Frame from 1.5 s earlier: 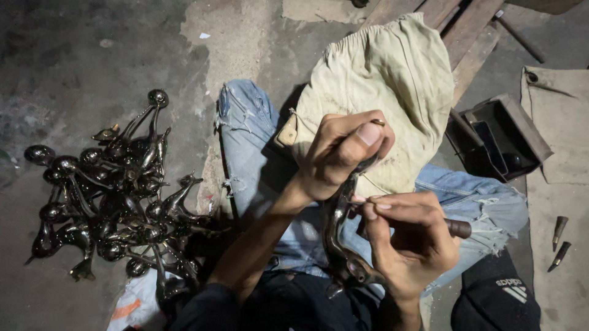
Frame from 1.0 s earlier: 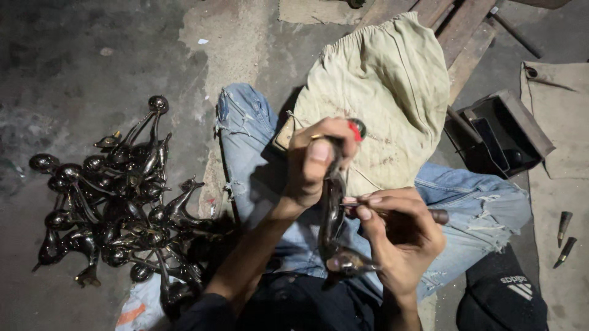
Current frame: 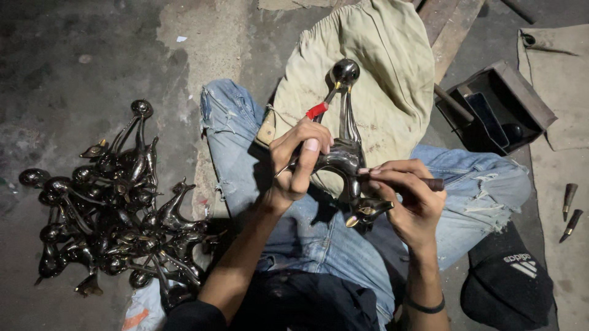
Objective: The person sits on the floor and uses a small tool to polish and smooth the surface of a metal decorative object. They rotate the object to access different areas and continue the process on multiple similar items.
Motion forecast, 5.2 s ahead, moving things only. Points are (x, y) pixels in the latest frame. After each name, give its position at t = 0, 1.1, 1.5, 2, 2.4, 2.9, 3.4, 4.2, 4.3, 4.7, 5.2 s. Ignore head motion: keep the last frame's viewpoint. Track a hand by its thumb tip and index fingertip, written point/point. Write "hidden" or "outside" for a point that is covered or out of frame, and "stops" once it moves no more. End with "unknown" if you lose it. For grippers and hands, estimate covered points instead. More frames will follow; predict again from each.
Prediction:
wooden-handled scraping tool: (402, 180) (399, 169) (398, 167) (399, 164) (400, 166) (403, 175) (404, 182) (405, 187) (405, 189) (402, 189) (439, 169)
left hand: (313, 142)/(321, 146) (311, 138)/(321, 143) (311, 138)/(321, 144) (312, 137)/(322, 143) (312, 137)/(321, 143) (312, 137)/(321, 143) (312, 137)/(321, 142) (314, 138)/(321, 144) (314, 137)/(321, 143) (314, 140)/(321, 145) (360, 85)/(357, 109)
right hand: (374, 180)/(377, 173) (373, 174)/(374, 166) (368, 172)/(370, 163) (367, 172)/(371, 165) (372, 174)/(374, 166) (374, 179)/(376, 170) (375, 183)/(377, 175) (373, 189)/(378, 181) (373, 191)/(378, 182) (378, 198)/(376, 188) (397, 167)/(410, 164)

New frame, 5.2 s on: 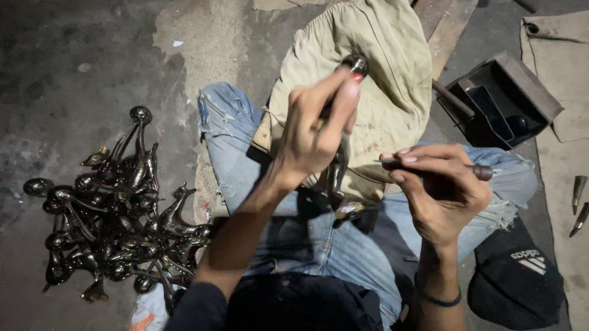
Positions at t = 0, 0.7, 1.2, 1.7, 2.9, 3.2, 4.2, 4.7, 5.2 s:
dark metal deer figurine: (337, 147) (350, 147) (356, 148) (351, 146) (333, 146) (322, 149) (294, 140) (296, 139) (297, 137)
wooden-handled scraping tool: (436, 168) (426, 151) (437, 159) (431, 152) (405, 147) (392, 149) (350, 157) (353, 155) (355, 154)
left hand: (350, 86)/(349, 110) (401, 37)/(407, 39) (435, 41)/(436, 24) (426, 37)/(432, 13) (392, 38)/(395, 27) (358, 45)/(357, 63) (271, 96)/(292, 109) stops
right hand: (394, 168)/(407, 164) (382, 137)/(411, 137) (386, 146)/(401, 141) (377, 138)/(395, 139) (364, 137)/(378, 139) (356, 151)/(363, 149) (322, 162)/(322, 153) (328, 161)/(325, 153) (333, 158)/(329, 151)

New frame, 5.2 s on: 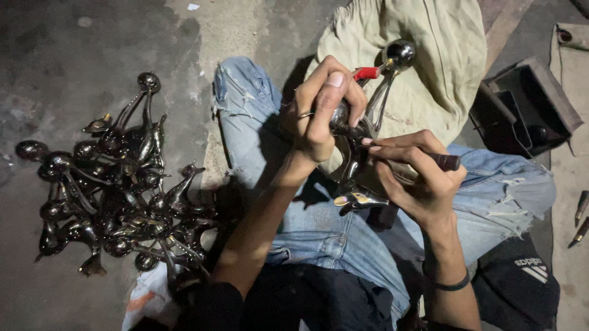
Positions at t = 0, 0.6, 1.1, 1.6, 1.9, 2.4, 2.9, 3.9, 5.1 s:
dark metal deer figurine: (352, 129) (353, 129) (355, 131) (359, 135) (361, 134) (363, 135) (364, 134) (367, 136) (418, 152)
wooden-handled scraping tool: (407, 153) (410, 154) (413, 160) (414, 169) (414, 172) (414, 178) (411, 185) (415, 187) (439, 243)
left hand: (335, 78)/(350, 94) (330, 79)/(344, 97) (326, 78)/(342, 96) (327, 79)/(341, 95) (327, 78)/(341, 94) (328, 77)/(339, 97) (328, 78)/(340, 95) (327, 77)/(339, 91) (334, 171)/(353, 150)
right hand: (378, 155)/(379, 147) (380, 157)/(383, 150) (382, 158)/(386, 152) (382, 165)/(386, 161) (383, 167)/(388, 163) (384, 169)/(388, 164) (380, 176)/(386, 173) (390, 181)/(396, 178) (460, 230)/(426, 243)

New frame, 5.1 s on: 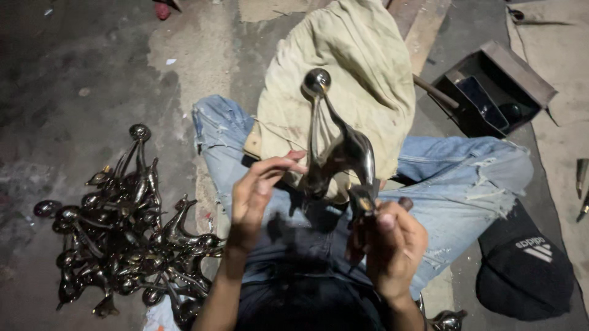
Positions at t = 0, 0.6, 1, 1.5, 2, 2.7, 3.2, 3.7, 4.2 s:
dark metal deer figurine: (348, 152) (337, 159) (343, 166) (332, 126) (332, 117) (303, 128) (332, 124) (351, 121) (356, 124)
wooden-handled scraping tool: (381, 232) (366, 241) (373, 265) (364, 219) (424, 192) (402, 153) (405, 149) (422, 139) (427, 142)
left hand: (266, 181)/(289, 160) (329, 129)/(293, 88) (314, 106)/(294, 75) (329, 72)/(277, 12) (325, 65)/(314, 31) (283, 92)/(270, 60) (333, 75)/(328, 58) (358, 68)/(351, 44) (363, 69)/(357, 47)
right hand: (393, 216)/(373, 234) (356, 224)/(357, 245) (349, 254)/(353, 249) (343, 215)/(345, 214) (412, 178)/(407, 180) (370, 154)/(379, 146) (373, 146)/(381, 141) (386, 131)/(406, 123) (382, 135)/(398, 146)

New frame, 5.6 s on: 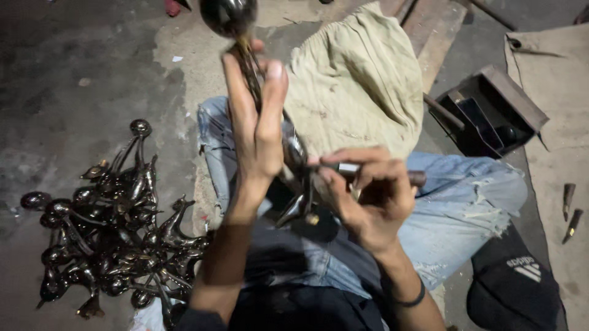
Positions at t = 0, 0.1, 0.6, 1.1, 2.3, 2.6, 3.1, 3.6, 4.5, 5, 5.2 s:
dark metal deer figurine: (291, 147) (284, 161) (294, 202) (308, 169) (306, 175) (306, 175) (301, 173) stops
wooden-handled scraping tool: (364, 172) (363, 186) (361, 226) (384, 195) (370, 192) (372, 195) (366, 196) (365, 196) (365, 205) (366, 210) (366, 219)
left hand: (274, 67)/(259, 40) (268, 82)/(256, 61) (300, 163)/(298, 135) (304, 100)/(306, 94) (300, 109)/(299, 104) (300, 107)/(298, 104) (293, 105)/(293, 105) (292, 103)/(292, 105) (287, 102)/(288, 105) stops
right hand: (328, 172)/(361, 176) (322, 183)/(356, 190) (327, 228)/(349, 233) (350, 191)/(366, 192) (330, 191)/(339, 189) (332, 194)/(341, 192) (327, 190)/(336, 188) (325, 190)/(334, 188) (326, 204)/(333, 202) (324, 208)/(331, 204) (323, 221)/(329, 217)

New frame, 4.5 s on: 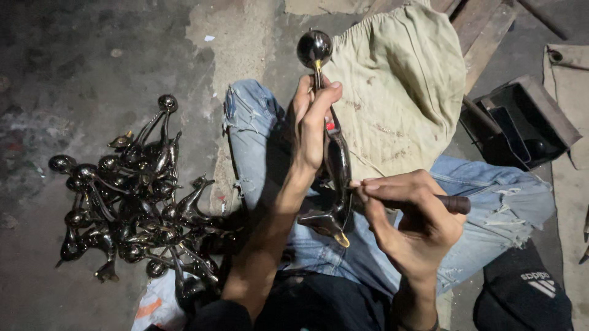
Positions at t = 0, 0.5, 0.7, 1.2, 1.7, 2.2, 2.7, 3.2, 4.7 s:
dark metal deer figurine: (336, 158) (335, 157) (335, 158) (326, 161) (326, 167) (394, 134) (439, 140) (450, 135) (388, 157)
wooden-handled scraping tool: (410, 197) (409, 202) (409, 210) (366, 249) (370, 247) (435, 228) (500, 236) (560, 238) (501, 134)
left hand: (333, 88)/(331, 91) (331, 87)/(328, 92) (333, 88)/(330, 91) (322, 90)/(320, 83) (283, 96)/(314, 68) (322, 47)/(372, 45) (399, 105)/(413, 108) (425, 204)/(411, 88) (400, 36)/(429, 107)
right hand: (367, 191)/(376, 190) (364, 195)/(374, 192) (363, 208)/(371, 204) (343, 248)/(343, 243) (341, 252)/(341, 259) (411, 211)/(406, 214) (491, 216)/(476, 217) (507, 208)/(510, 213) (447, 119)/(484, 113)

